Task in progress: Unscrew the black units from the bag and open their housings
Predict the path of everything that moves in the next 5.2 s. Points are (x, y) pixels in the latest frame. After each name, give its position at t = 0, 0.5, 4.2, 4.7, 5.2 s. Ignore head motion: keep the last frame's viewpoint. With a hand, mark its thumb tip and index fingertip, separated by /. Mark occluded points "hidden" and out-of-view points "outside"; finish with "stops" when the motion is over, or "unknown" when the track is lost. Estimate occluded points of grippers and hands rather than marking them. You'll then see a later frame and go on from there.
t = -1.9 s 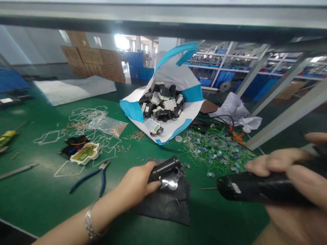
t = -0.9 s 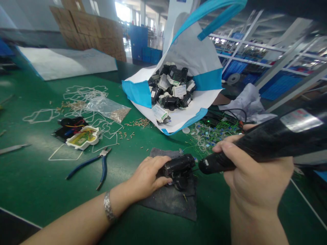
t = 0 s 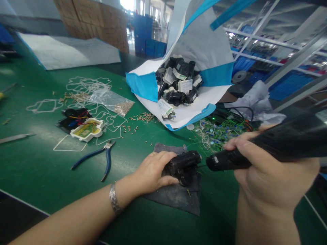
black electric screwdriver: (276, 144) (252, 183) (190, 111) hidden hidden
black unit with white cover: (183, 167) (182, 166) (178, 159) (178, 164) (185, 165)
left hand: (178, 183)/(177, 157) (175, 185)/(176, 156) (177, 183)/(184, 168) (165, 153)/(166, 148) (189, 164)/(179, 157)
right hand: (242, 136)/(263, 133) (226, 170)/(255, 145) (187, 107)/(199, 108) unknown

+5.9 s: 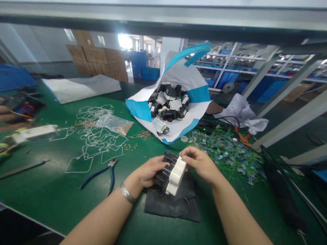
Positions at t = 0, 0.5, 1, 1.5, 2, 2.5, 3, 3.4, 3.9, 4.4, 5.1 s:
black unit with white cover: (170, 174) (175, 174) (168, 163) (160, 154) (163, 155) (150, 147) (166, 162) (164, 162) (162, 163) stops
left hand: (172, 165)/(175, 163) (173, 174)/(174, 164) (165, 162)/(164, 153) (157, 149)/(159, 149) (161, 150)/(160, 147) (150, 144)/(150, 142) (167, 155)/(166, 151) (160, 152)/(161, 153) (164, 153)/(166, 154) (164, 152)/(165, 153) (157, 161)/(159, 154)
right hand: (182, 158)/(182, 158) (187, 163)/(182, 161) (230, 151)/(228, 143) (167, 171)/(167, 154) (180, 163)/(178, 165) unknown

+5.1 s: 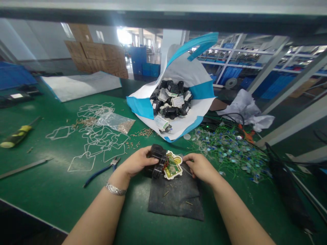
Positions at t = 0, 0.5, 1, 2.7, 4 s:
black unit with white cover: (163, 163) (165, 163) (169, 163) (159, 152) (166, 158)
thin white gasket: (186, 169) hidden hidden (158, 182) (152, 121)
left hand: (160, 160)/(162, 152) (160, 153)/(164, 149) (162, 154)/(167, 152) (151, 144)/(157, 141) (155, 146)/(165, 148)
right hand: (186, 163)/(182, 162) (178, 160)/(174, 154) (175, 162)/(171, 165) (159, 182)/(156, 181) (149, 112)/(152, 118)

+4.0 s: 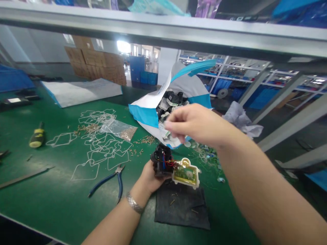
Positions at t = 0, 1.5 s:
black unit with white cover: (171, 166) (167, 172)
left hand: (161, 154)/(170, 156) (181, 199)/(185, 189)

